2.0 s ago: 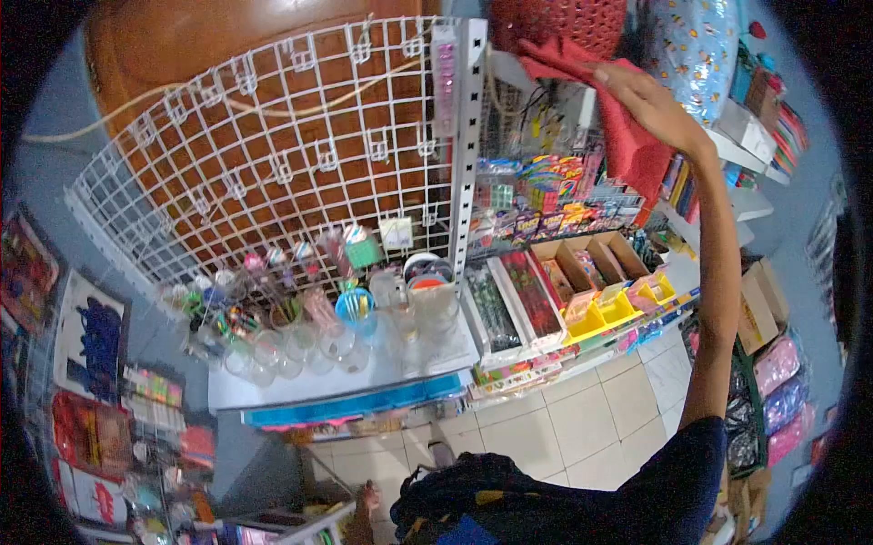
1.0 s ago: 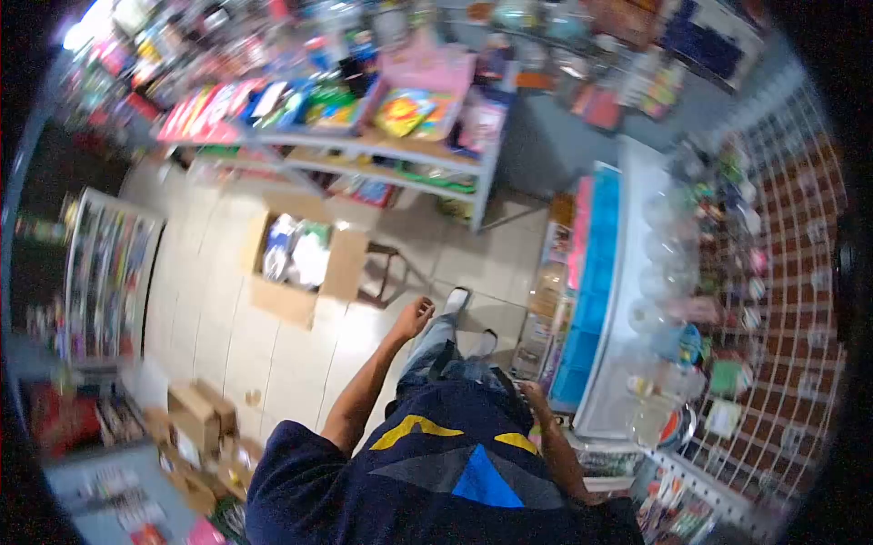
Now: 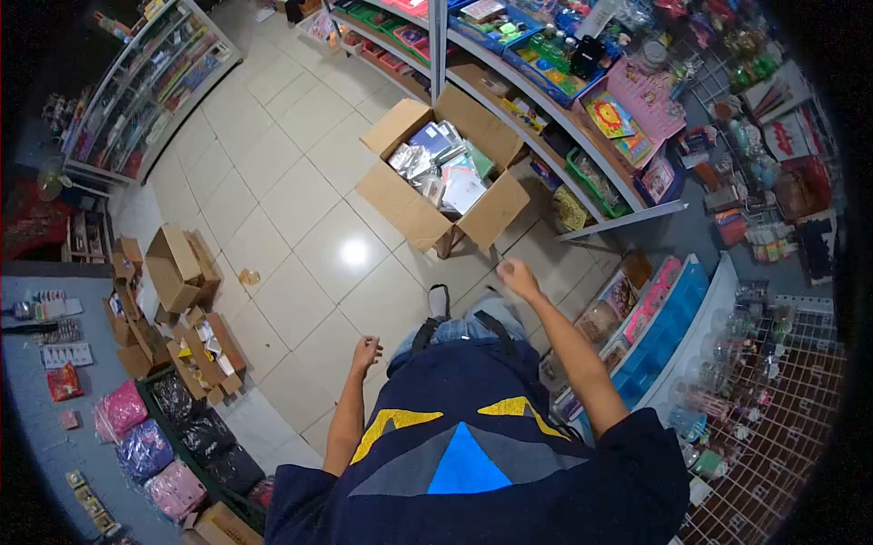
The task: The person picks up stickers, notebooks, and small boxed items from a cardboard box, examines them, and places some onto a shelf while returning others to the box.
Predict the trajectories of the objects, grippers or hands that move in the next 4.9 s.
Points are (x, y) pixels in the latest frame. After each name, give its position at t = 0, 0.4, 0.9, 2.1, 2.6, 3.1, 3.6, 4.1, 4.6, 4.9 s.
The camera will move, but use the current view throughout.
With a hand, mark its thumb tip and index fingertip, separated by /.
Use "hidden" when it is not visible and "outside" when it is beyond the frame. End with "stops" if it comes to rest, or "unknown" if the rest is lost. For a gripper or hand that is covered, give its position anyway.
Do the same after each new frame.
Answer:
pink sticker packs: (462, 189) (462, 189) (459, 188) (460, 188) (455, 189) (463, 195) (467, 188) (536, 211) (586, 259) (615, 278)
left hand: (378, 338)/(377, 340) (372, 355)/(374, 357) (407, 358)/(408, 361) (421, 295)/(419, 299) (429, 323)/(429, 327) (416, 286)/(415, 290) (455, 180)/(473, 178) (518, 194)/(528, 201) (577, 242)/(578, 242) (612, 265)/(611, 269)
right hand: (501, 270)/(504, 268) (474, 197)/(483, 177) (475, 188)/(473, 168) (475, 188)/(473, 173) (470, 188)/(463, 172) (474, 198)/(468, 190) (491, 209)/(478, 187) (553, 219)/(558, 209) (604, 279)/(604, 272) (620, 292)/(623, 288)

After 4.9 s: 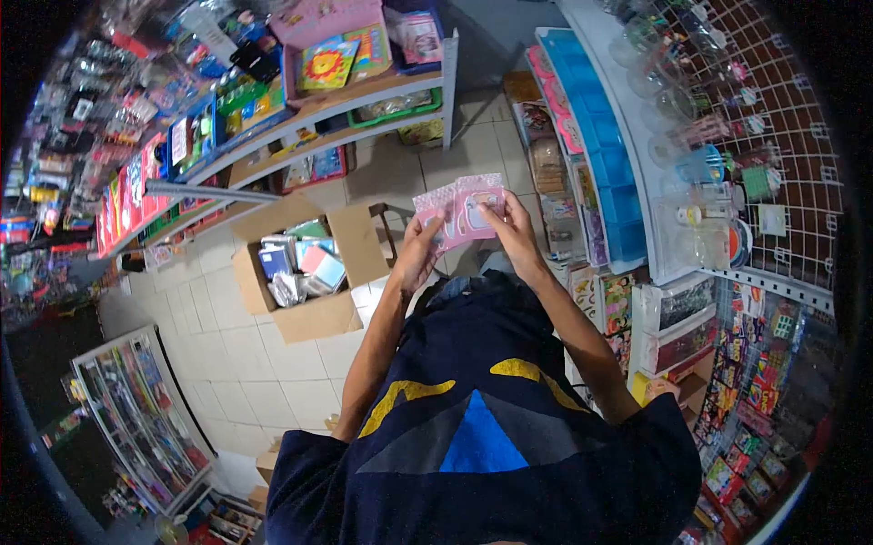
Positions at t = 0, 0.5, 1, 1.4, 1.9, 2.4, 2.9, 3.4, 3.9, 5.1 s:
pink sticker packs: (460, 211) (548, 155) (581, 132) (567, 105) (532, 72) (560, 44) (561, 47) (560, 51) (563, 37) hidden
left hand: (439, 213)/(448, 208) (539, 158)/(545, 156) (563, 121)/(574, 138) (566, 117)/(561, 105) (532, 80)/(525, 74) (425, 175)/(413, 176) (477, 251)/(472, 257) (489, 250)/(482, 253) (477, 235)/(474, 243) (340, 288)/(332, 292)
right hand: (481, 211)/(483, 196) (551, 196)/(564, 124) (582, 144)/(596, 101) (569, 110)/(568, 103) (545, 85)/(536, 83) (563, 45)/(562, 46) (559, 66)/(553, 57) (551, 56)/(559, 57) (531, 72)/(531, 67) (514, 177)/(518, 181)

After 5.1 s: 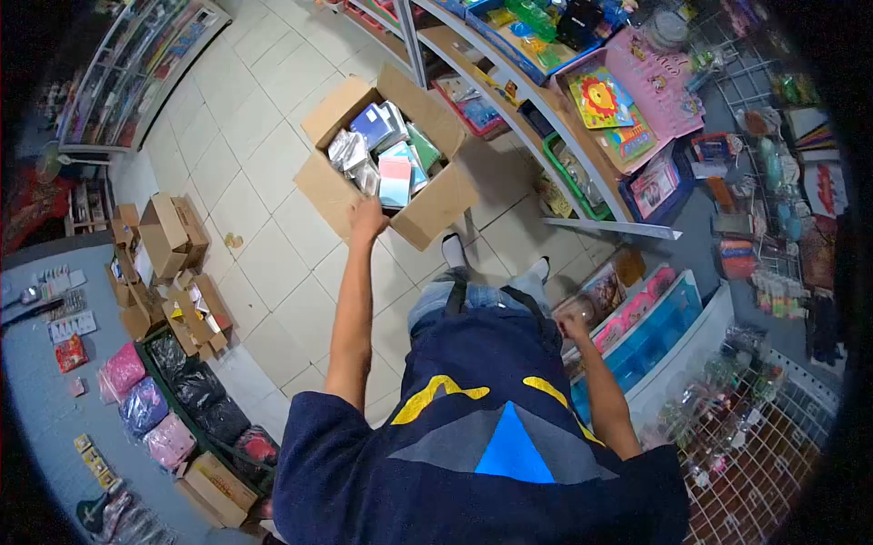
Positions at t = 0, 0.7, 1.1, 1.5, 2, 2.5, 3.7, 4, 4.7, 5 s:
lilac sticker packs with yellow circle: hidden (381, 194) (441, 215) (531, 249) (600, 247) (656, 288) (690, 305) (689, 304) (680, 303) (671, 301)
left hand: (384, 214)/(375, 206) (368, 200)/(362, 199) (419, 208)/(423, 194) (489, 224)/(505, 210) (597, 238)/(598, 225) (652, 280)/(651, 264) (701, 306)/(693, 304) (695, 305)/(687, 297) (546, 285)/(534, 281) (533, 311)/(521, 309)
right hand: (559, 318)/(557, 323) (551, 268)/(550, 264) (489, 219)/(471, 218) (541, 244)/(548, 208) (607, 259)/(620, 232) (659, 299)/(659, 290) (686, 322)/(685, 311) (687, 319)/(683, 311) (663, 303)/(676, 299) (655, 310)/(669, 292)

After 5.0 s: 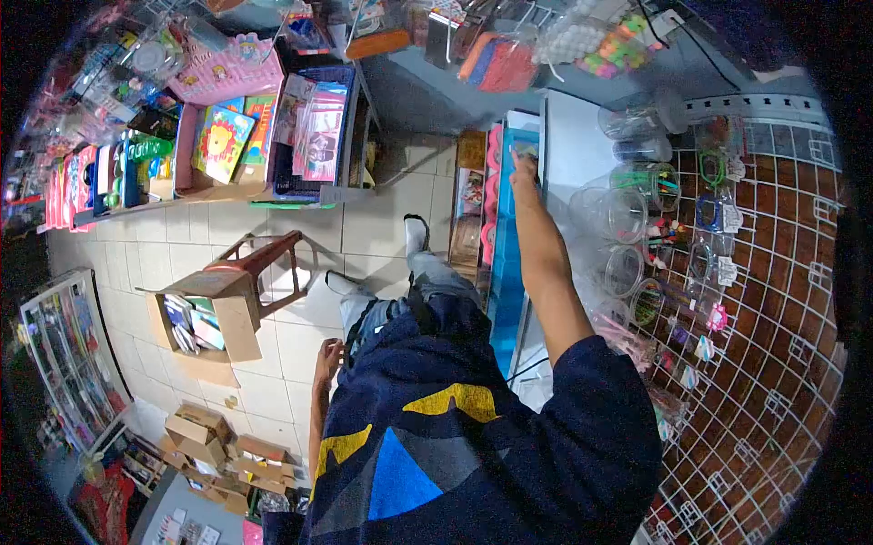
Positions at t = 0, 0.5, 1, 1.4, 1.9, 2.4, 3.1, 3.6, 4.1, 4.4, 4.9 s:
left hand: (340, 340)/(340, 340) (334, 352)/(333, 351) (315, 359)/(317, 358) (319, 389)/(323, 387) (347, 407)/(352, 402) (335, 418)/(343, 414) (326, 413)/(333, 410) (336, 413)/(344, 409) (339, 414)/(344, 410) (331, 417)/(338, 413) (324, 415)/(332, 412)
right hand: (514, 182)/(515, 150) (515, 153)/(525, 150) (402, 254)/(400, 251) (332, 291)/(330, 287) (212, 346)/(215, 334) (210, 343)/(204, 309) (200, 327)/(204, 315) (207, 340)/(198, 319) (211, 342)/(201, 314) (209, 347)/(201, 319) (194, 338)/(187, 318)

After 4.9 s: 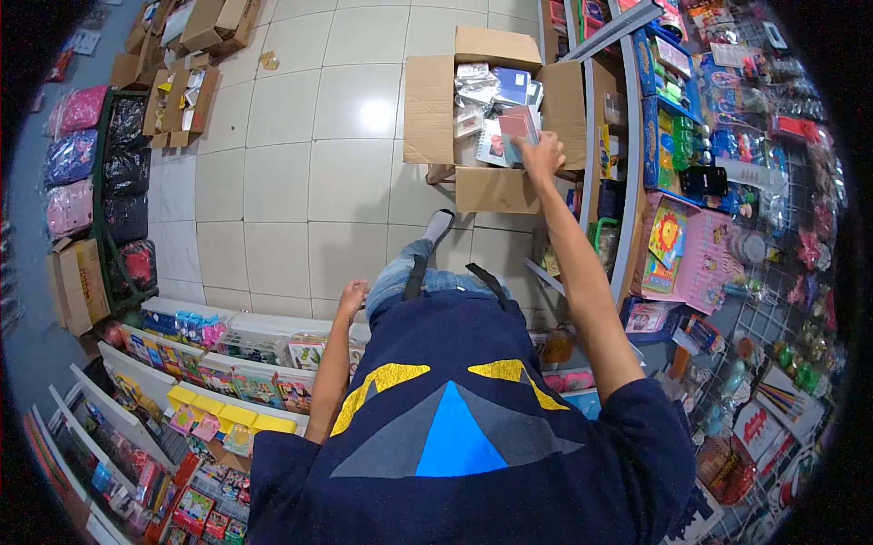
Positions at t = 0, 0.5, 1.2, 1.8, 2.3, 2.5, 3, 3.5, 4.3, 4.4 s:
stack of small colorful notebooks: (517, 135) (520, 131) (526, 145) (538, 246) (577, 290) (582, 304) (599, 332) (603, 364) (608, 377) (608, 377)
left hand: (367, 281)/(365, 284) (370, 279)/(368, 282) (378, 232)/(376, 231) (553, 216)/(564, 234) (582, 291)/(583, 292) (587, 310)/(586, 309) (619, 327)/(612, 333) (613, 366)/(610, 361) (627, 373)/(623, 365) (626, 376)/(624, 366)
right hand: (515, 140)/(538, 134) (518, 141)/(534, 123) (529, 158)/(532, 144) (553, 273)/(563, 245) (560, 320)/(629, 283) (566, 332)/(633, 301) (601, 350)/(623, 340) (605, 389)/(610, 381) (605, 404)/(608, 394) (603, 402)/(607, 394)

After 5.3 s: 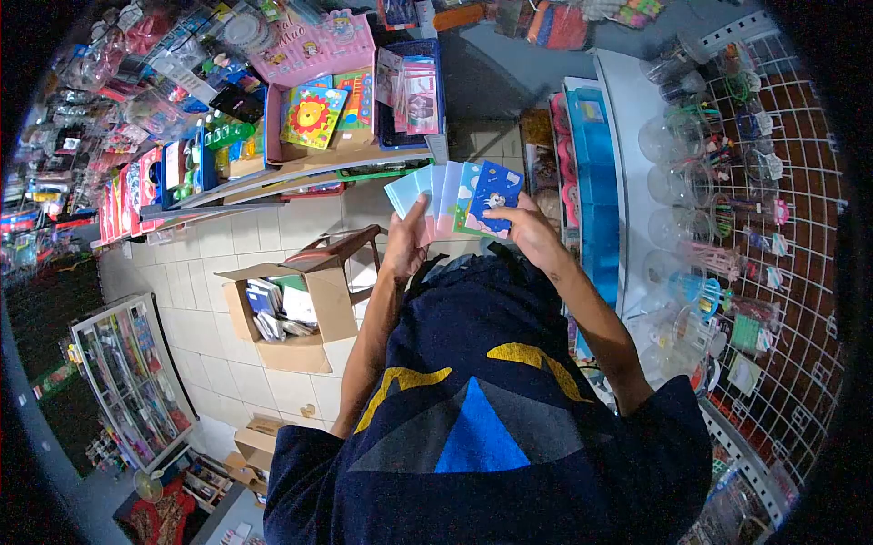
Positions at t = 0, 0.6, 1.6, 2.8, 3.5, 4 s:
stack of small colorful notebooks: (461, 199) (492, 190) (541, 172) (589, 112) stops
left hand: (422, 197)/(431, 194) (473, 193)/(472, 188) (545, 150)/(554, 159) (447, 227)/(445, 232) (435, 297)/(432, 300) (429, 294)/(427, 298)
right hand: (489, 216)/(486, 186) (513, 207)/(514, 182) (539, 200)/(546, 124) (593, 121)/(591, 118) (583, 112)/(582, 119) (576, 105)/(583, 113)

